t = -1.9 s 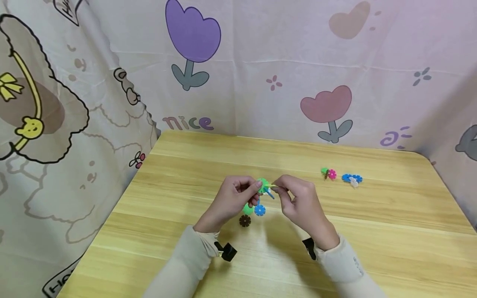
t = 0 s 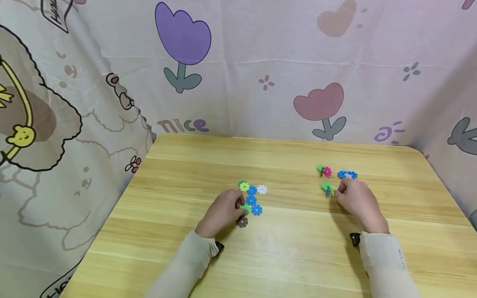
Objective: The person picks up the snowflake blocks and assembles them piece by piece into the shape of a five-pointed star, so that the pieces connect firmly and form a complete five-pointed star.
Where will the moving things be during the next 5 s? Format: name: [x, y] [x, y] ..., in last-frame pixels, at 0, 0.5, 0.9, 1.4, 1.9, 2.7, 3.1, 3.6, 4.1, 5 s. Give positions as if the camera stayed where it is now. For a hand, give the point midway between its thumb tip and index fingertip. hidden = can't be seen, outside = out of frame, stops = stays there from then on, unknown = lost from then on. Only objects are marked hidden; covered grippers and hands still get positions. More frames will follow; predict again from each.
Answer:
green snowflake block: [246, 209] [245, 209] [244, 212] [249, 206] [249, 203] [253, 199] [254, 193] [252, 195] stops
blue snowflake block: [256, 210] [256, 210] [256, 210] [258, 207] [257, 208] [265, 194] [267, 189] [266, 190] [265, 191] [264, 193]
left hand: [241, 212] [240, 213] [240, 207] [246, 202] [246, 200] [249, 197] stops
right hand: [335, 195] [333, 195] [305, 197] [251, 213] [250, 211] [262, 201] stops

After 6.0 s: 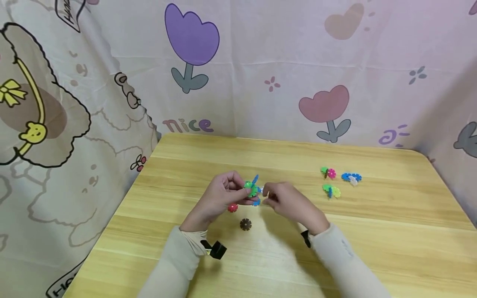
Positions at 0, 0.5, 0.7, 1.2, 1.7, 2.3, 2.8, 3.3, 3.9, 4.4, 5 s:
green snowflake block: [253, 190] [248, 190] [248, 190] [251, 189] [257, 190] [257, 188] [258, 189] [258, 191] [259, 193] [267, 196] [354, 187]
blue snowflake block: [255, 180] [250, 181] [251, 181] [255, 182] [262, 182] [261, 178] [262, 181] [263, 182] [264, 185] [272, 189] [361, 190]
blue snowflake block: [256, 201] [253, 201] [253, 201] [263, 197] [268, 188] [269, 187] [269, 188] [268, 190] [268, 191] [277, 193] [365, 189]
left hand: [244, 192] [241, 193] [242, 193] [245, 189] [250, 190] [251, 185] [252, 187] [252, 189] [254, 191] [259, 196] [232, 191]
right hand: [258, 202] [253, 205] [252, 205] [259, 202] [266, 195] [266, 192] [264, 193] [264, 194] [263, 197] [278, 196] [364, 197]

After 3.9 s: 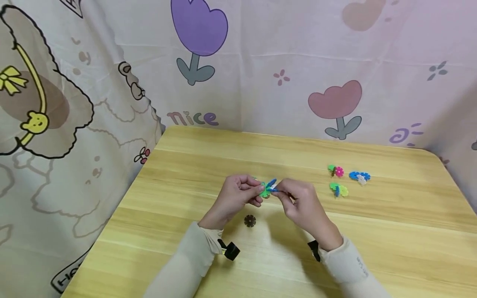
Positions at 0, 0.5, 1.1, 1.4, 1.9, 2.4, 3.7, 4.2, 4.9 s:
green snowflake block: [265, 191] [273, 195] [363, 188] stops
blue snowflake block: [271, 184] [279, 188] [370, 191] [370, 194] stops
blue snowflake block: [274, 190] [283, 192] [375, 190] [375, 192] stops
red snowflake block: [237, 205] [237, 205] [237, 205] [237, 204] [237, 199] [235, 198] [270, 203] [263, 189] [275, 194]
white snowflake block: hidden hidden hidden hidden [242, 201] [241, 199] [278, 203] [290, 192] [288, 190]
left hand: [259, 189] [264, 194] [236, 188] [236, 194] [233, 205] [231, 205] [270, 211] [270, 199] [267, 199]
right hand: [269, 195] [284, 194] [374, 197] [374, 200] [367, 201] [370, 203] [272, 208] [284, 194] [282, 195]

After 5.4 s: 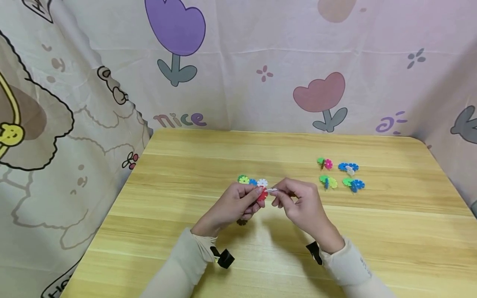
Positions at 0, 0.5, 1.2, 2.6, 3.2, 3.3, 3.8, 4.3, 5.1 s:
red snowflake block: [262, 195] [260, 197] [253, 195] [247, 187] stops
white snowflake block: [271, 190] [268, 191] [257, 186] [251, 178] stops
left hand: [259, 200] [258, 202] [249, 194] [244, 186] [245, 184] [246, 184] [245, 185] [247, 185] [245, 181]
right hand: [267, 196] [263, 195] [266, 183] [255, 189] stops

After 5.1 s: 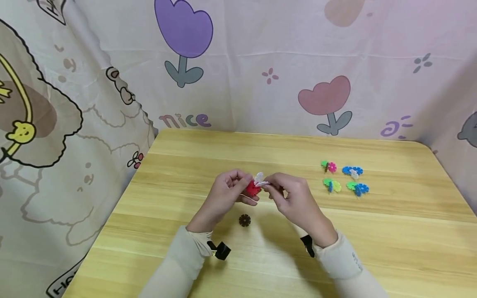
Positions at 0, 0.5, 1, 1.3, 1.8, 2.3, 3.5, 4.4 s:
red snowflake block: [253, 188] [247, 190] [241, 183] [235, 180] [233, 181] [234, 180] [243, 187] [244, 186]
white snowflake block: [259, 178] [253, 178] [256, 183] [247, 180] [245, 182] [247, 181] [253, 185] [255, 186]
white snowflake block: [263, 184] [255, 188] [254, 191] [246, 188] [244, 189] [244, 191] [253, 197] [255, 197]
right hand: [259, 188] [253, 191] [251, 195] [259, 186] [250, 187] [252, 189] [259, 188] [258, 187]

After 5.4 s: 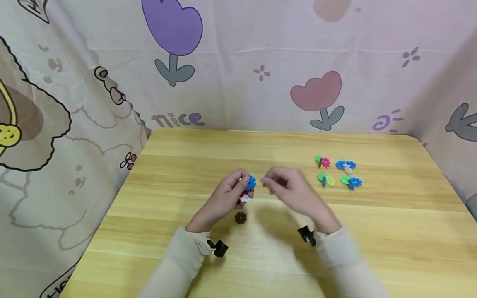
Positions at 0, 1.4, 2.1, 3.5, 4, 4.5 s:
green, blue and yellow snowflake cluster: [326, 180] [312, 176] [266, 171] [266, 177] stops
blue snowflake block: [250, 182] [254, 186] [257, 186] [255, 188] [257, 194] [258, 193]
left hand: [246, 183] [249, 188] [251, 188] [256, 195] [258, 204] [259, 203]
right hand: [263, 184] [314, 177] [270, 182] [262, 180] [263, 191] [262, 189]

